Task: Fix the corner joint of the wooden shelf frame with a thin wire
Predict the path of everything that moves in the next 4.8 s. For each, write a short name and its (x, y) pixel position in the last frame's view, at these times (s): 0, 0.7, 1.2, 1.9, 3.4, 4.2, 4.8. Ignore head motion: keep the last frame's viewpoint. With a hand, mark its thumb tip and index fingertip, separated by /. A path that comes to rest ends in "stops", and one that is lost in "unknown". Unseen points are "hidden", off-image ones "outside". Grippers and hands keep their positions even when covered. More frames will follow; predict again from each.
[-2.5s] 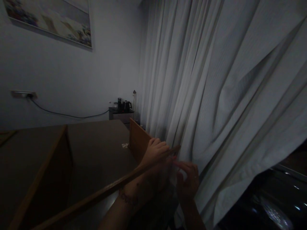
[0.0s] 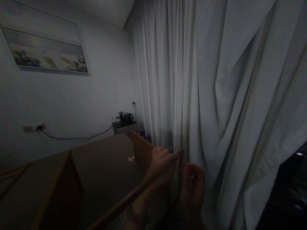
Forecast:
right hand: (187, 170)/(186, 166) (190, 170)/(181, 175) (184, 172)/(181, 177) (185, 168)/(183, 167) (189, 166)/(185, 168) (183, 171)/(183, 185) (187, 172)/(178, 172)

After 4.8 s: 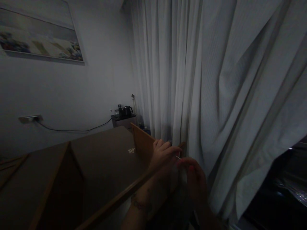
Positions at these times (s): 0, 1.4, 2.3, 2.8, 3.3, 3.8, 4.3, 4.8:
right hand: (189, 164)/(180, 164) (186, 161)/(183, 171) (186, 162)/(185, 163) (187, 160)/(187, 170) (187, 158)/(185, 157) (185, 160)/(189, 171) (184, 158)/(186, 169) (188, 164)/(181, 162)

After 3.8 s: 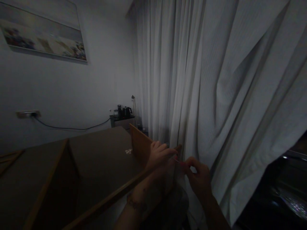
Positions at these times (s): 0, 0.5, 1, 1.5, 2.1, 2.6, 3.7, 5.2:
right hand: (180, 161)/(183, 172) (179, 159)/(181, 171) (182, 165)/(176, 164) (180, 167)/(175, 165) (181, 168)/(175, 168) (180, 168)/(175, 169) (183, 170)/(174, 170) (181, 169)/(172, 165)

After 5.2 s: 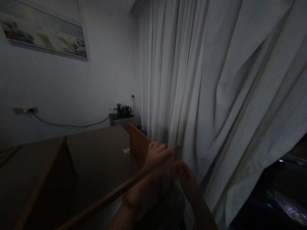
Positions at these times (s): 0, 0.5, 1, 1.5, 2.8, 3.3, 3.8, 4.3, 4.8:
right hand: (180, 170)/(170, 166) (177, 167)/(180, 177) (176, 166)/(178, 177) (177, 167)/(175, 177) (177, 173)/(174, 166) (177, 168)/(174, 166) (178, 165)/(178, 173) (178, 160)/(175, 162) (179, 162)/(177, 158)

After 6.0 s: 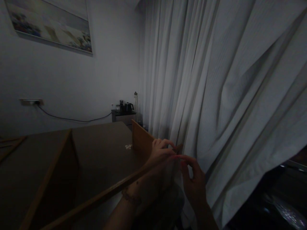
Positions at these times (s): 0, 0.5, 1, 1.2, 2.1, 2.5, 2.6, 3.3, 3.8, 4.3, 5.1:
left hand: (178, 156)/(175, 158) (176, 153)/(175, 157) (174, 151)/(178, 156) (173, 150)/(179, 154) (177, 164)/(177, 155) (180, 161)/(176, 159) (180, 162)/(176, 160) (177, 153)/(174, 159) (176, 152)/(176, 159) stops
right hand: (182, 162)/(178, 158) (184, 165)/(179, 161) (182, 162)/(181, 162) (182, 162)/(182, 163) (182, 164)/(182, 170) (182, 163)/(182, 170) (182, 163)/(183, 170) (181, 165)/(179, 164) (183, 166)/(176, 162) (183, 164)/(175, 162) (178, 168)/(176, 163)

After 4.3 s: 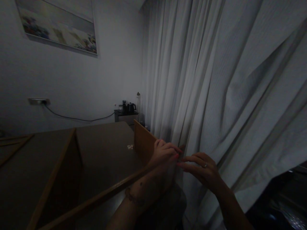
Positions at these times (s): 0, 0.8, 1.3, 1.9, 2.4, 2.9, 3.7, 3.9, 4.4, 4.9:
left hand: (178, 153)/(178, 159) (177, 153)/(178, 159) (176, 151)/(179, 160) (176, 151)/(181, 157) (178, 158)/(180, 158) (180, 157)/(178, 158) (184, 164)/(177, 161) (184, 164)/(177, 160) (184, 161)/(178, 161) (183, 159)/(178, 162)
right hand: (186, 167)/(178, 164) (181, 170)/(178, 165) (179, 175)/(176, 167) (179, 172)/(178, 168) (181, 168)/(178, 167) (180, 164)/(180, 170) (182, 161)/(180, 170) (182, 161)/(180, 170) (183, 164)/(178, 167) (184, 165)/(179, 163)

